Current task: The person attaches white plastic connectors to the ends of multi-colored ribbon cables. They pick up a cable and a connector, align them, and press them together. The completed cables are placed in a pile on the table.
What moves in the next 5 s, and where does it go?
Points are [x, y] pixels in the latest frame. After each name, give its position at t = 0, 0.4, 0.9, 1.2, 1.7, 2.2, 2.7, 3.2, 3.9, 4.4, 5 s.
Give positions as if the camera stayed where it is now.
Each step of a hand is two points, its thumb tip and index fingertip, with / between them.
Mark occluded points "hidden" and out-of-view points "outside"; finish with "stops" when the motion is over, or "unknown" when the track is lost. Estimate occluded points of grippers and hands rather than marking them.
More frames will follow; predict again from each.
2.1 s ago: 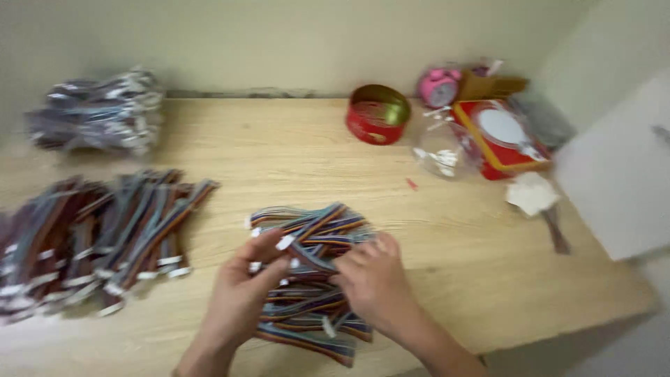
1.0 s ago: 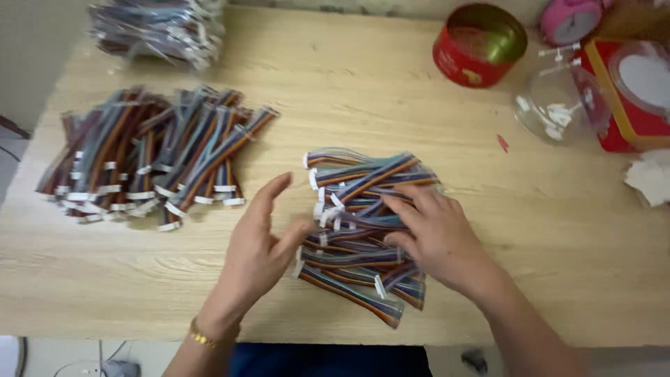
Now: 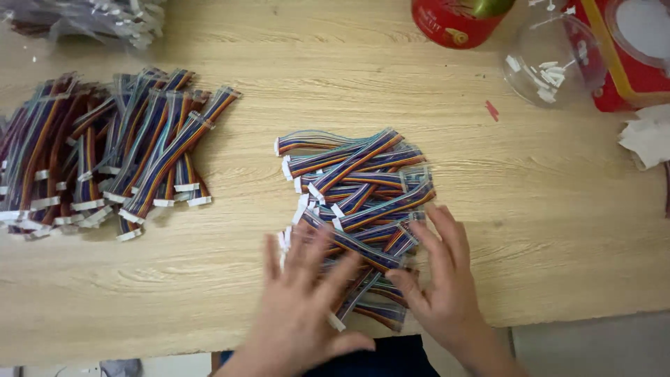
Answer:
bundle of multicolored ribbon cables: [356, 220] [349, 203] [341, 206] [340, 212] [334, 201] [345, 134] [353, 96] [350, 120] [361, 121] [372, 228] [368, 282]
multicolored ribbon cable: [351, 242] [338, 222] [321, 219] [323, 213] [332, 184] hidden hidden hidden hidden hidden hidden
multicolored ribbon cable: hidden hidden hidden hidden hidden [291, 114] [298, 59] [308, 90] [322, 86] [375, 120] [377, 179]
multicolored ribbon cable: hidden hidden hidden hidden hidden hidden [355, 176] [357, 233] stops
left hand: [369, 333]/[354, 252] [322, 246]/[336, 215] [334, 328]/[319, 287] [335, 263]/[337, 245] [330, 202]/[321, 190] [356, 175]/[320, 104] [371, 135]/[324, 65] [371, 148]/[345, 86] [378, 146]/[374, 100] [403, 253]/[398, 207] [376, 340]/[413, 237]
right hand: [390, 269]/[419, 218] [333, 166]/[340, 123] [340, 180]/[355, 129] [330, 193]/[349, 176] [330, 201]/[329, 183] [346, 166]/[368, 103] [358, 109]/[356, 91] [346, 129]/[355, 96] [352, 134]/[371, 55] [403, 72]/[377, 71] [390, 72]/[364, 94]

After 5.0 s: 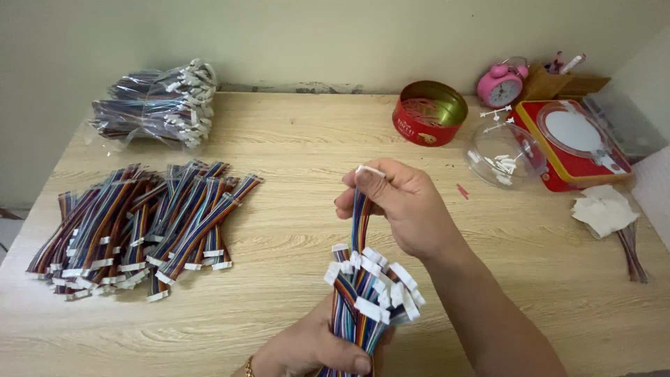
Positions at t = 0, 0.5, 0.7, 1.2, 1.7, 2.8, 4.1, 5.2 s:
bundle of multicolored ribbon cables: [358, 325] [331, 289] [332, 298] [335, 313] [338, 314] [332, 347] [326, 352] [289, 322]
multicolored ribbon cable: [359, 239] [412, 294] [351, 308] [358, 313] [353, 324] hidden hidden hidden
left hand: [364, 364]/[392, 288] [349, 277]/[351, 267] [345, 278]/[355, 271] [347, 292]/[357, 292] [358, 310]/[361, 296] [342, 363]/[358, 353] [351, 349]/[349, 347] [302, 301]/[307, 300]
right hand: [362, 172]/[348, 184] [416, 206]/[400, 221] [347, 240]/[347, 234] [358, 246]/[347, 252] [333, 269]/[335, 232] [330, 315]/[310, 292] [322, 341]/[294, 274] [350, 297]/[361, 297]

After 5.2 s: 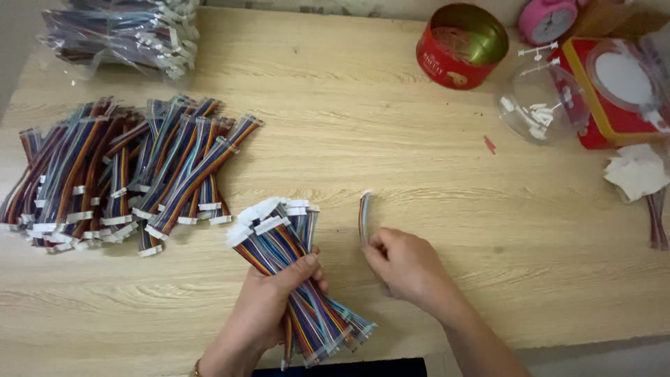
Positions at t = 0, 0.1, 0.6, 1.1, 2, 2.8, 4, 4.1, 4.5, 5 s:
bundle of multicolored ribbon cables: [296, 278] [300, 275] [317, 262] [326, 257] [343, 247] [334, 193] [361, 128] [361, 128] [360, 129] [372, 136]
multicolored ribbon cable: [366, 239] [363, 236] [358, 224] [360, 240] [370, 252] hidden hidden hidden hidden hidden
left hand: [311, 257]/[316, 255] [317, 256]/[322, 260] [346, 261]/[346, 245] [357, 252]/[352, 249] [357, 231]/[356, 222] [341, 175]/[361, 175] [370, 162]/[344, 98] [371, 161]/[343, 97] [367, 160]/[352, 96] [368, 177]/[361, 101]
right hand: [363, 252]/[373, 251] [364, 243]/[366, 247] [374, 213]/[359, 200] [368, 185]/[353, 175] [346, 190]/[352, 181] [343, 229]/[358, 156] [353, 160]/[355, 106] [350, 160]/[354, 101] [416, 89]/[413, 62] [446, 95]/[421, 93]

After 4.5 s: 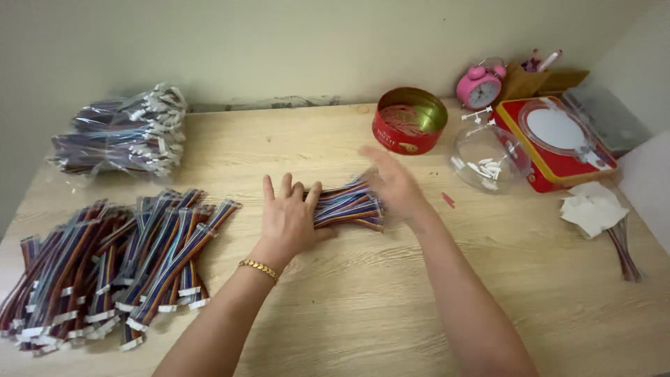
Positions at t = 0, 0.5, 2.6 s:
bundle of multicolored ribbon cables: [330, 206] [342, 211] [305, 240]
left hand: [335, 236]/[316, 182] [339, 252]/[325, 185] outside
right hand: [364, 174]/[362, 151] [396, 172]/[379, 169] outside

